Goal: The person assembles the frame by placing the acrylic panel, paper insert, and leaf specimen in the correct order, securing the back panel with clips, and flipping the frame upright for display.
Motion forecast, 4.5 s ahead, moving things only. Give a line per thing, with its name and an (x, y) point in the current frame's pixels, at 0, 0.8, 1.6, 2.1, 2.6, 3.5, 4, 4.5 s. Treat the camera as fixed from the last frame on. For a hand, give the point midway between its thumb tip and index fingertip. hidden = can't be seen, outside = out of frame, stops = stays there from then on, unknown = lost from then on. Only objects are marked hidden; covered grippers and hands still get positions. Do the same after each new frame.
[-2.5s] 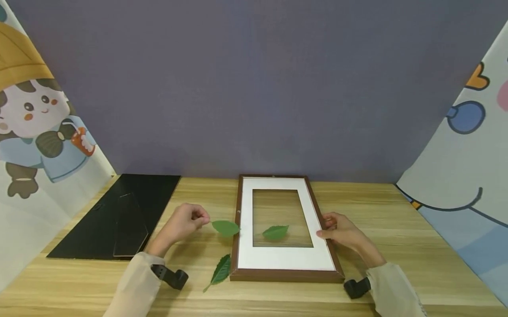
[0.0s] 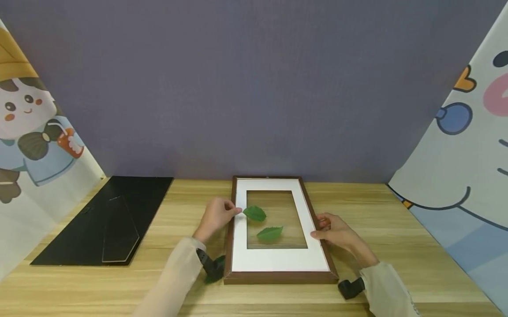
oval green leaf: (255, 213) (265, 213) (271, 213) (268, 208) (270, 213) (269, 218) stops
left hand: (240, 214) (248, 216) (254, 217) (255, 211) (257, 221) (256, 225) (248, 222) (237, 223)

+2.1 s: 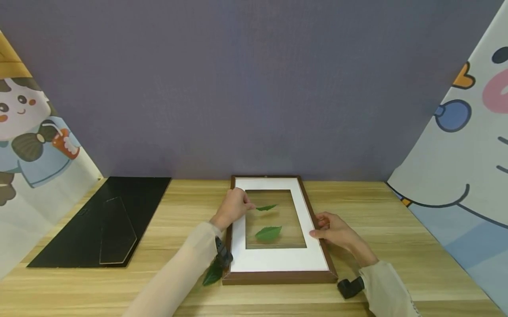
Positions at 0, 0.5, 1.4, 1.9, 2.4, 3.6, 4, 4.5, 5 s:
oval green leaf: (267, 208) (269, 212) (268, 217) stops
left hand: (254, 211) (256, 221) (255, 225) (247, 222) (236, 223) (222, 256) (220, 262) (213, 269) (203, 293)

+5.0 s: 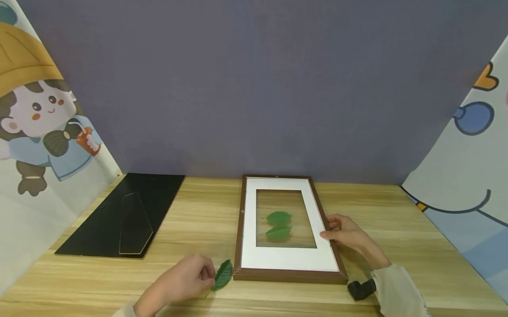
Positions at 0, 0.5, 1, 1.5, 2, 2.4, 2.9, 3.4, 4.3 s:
serrated green leaf: (223, 275) (224, 277) (224, 278) (221, 269) (240, 242) (261, 225) (270, 220) (272, 214) (278, 207)
left hand: (216, 288) (211, 302) (206, 301) (203, 288) (224, 257) (241, 237) (250, 227) (255, 221) (265, 218)

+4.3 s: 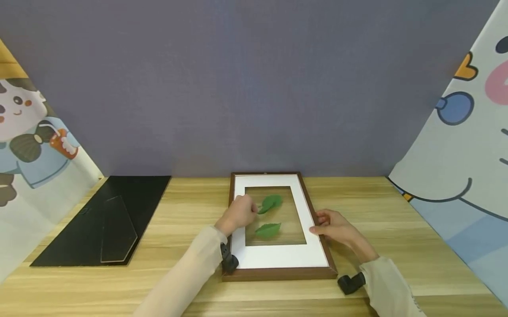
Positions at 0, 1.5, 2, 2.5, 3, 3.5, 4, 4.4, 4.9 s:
left hand: (254, 217) (256, 215) (257, 222) (258, 217) (253, 213) (258, 217) (259, 219) (251, 215) (235, 219)

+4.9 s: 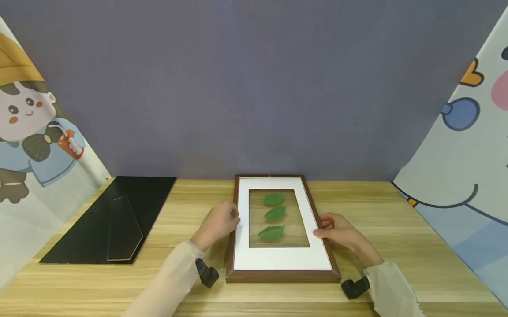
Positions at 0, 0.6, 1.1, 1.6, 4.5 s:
left hand: (240, 221) (212, 219) (184, 219) (150, 220) unknown

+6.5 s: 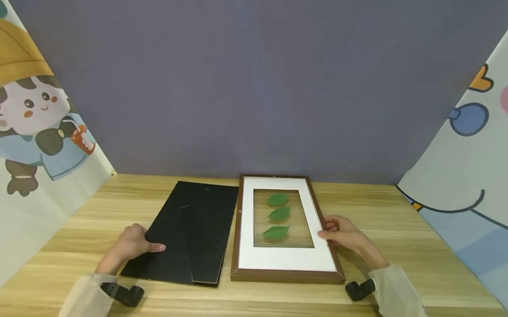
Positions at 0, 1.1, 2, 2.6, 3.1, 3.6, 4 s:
black back panel with stand: (190, 231) (195, 229) hidden hidden (209, 212) (232, 208) (249, 207)
left hand: (156, 244) (145, 228) unknown

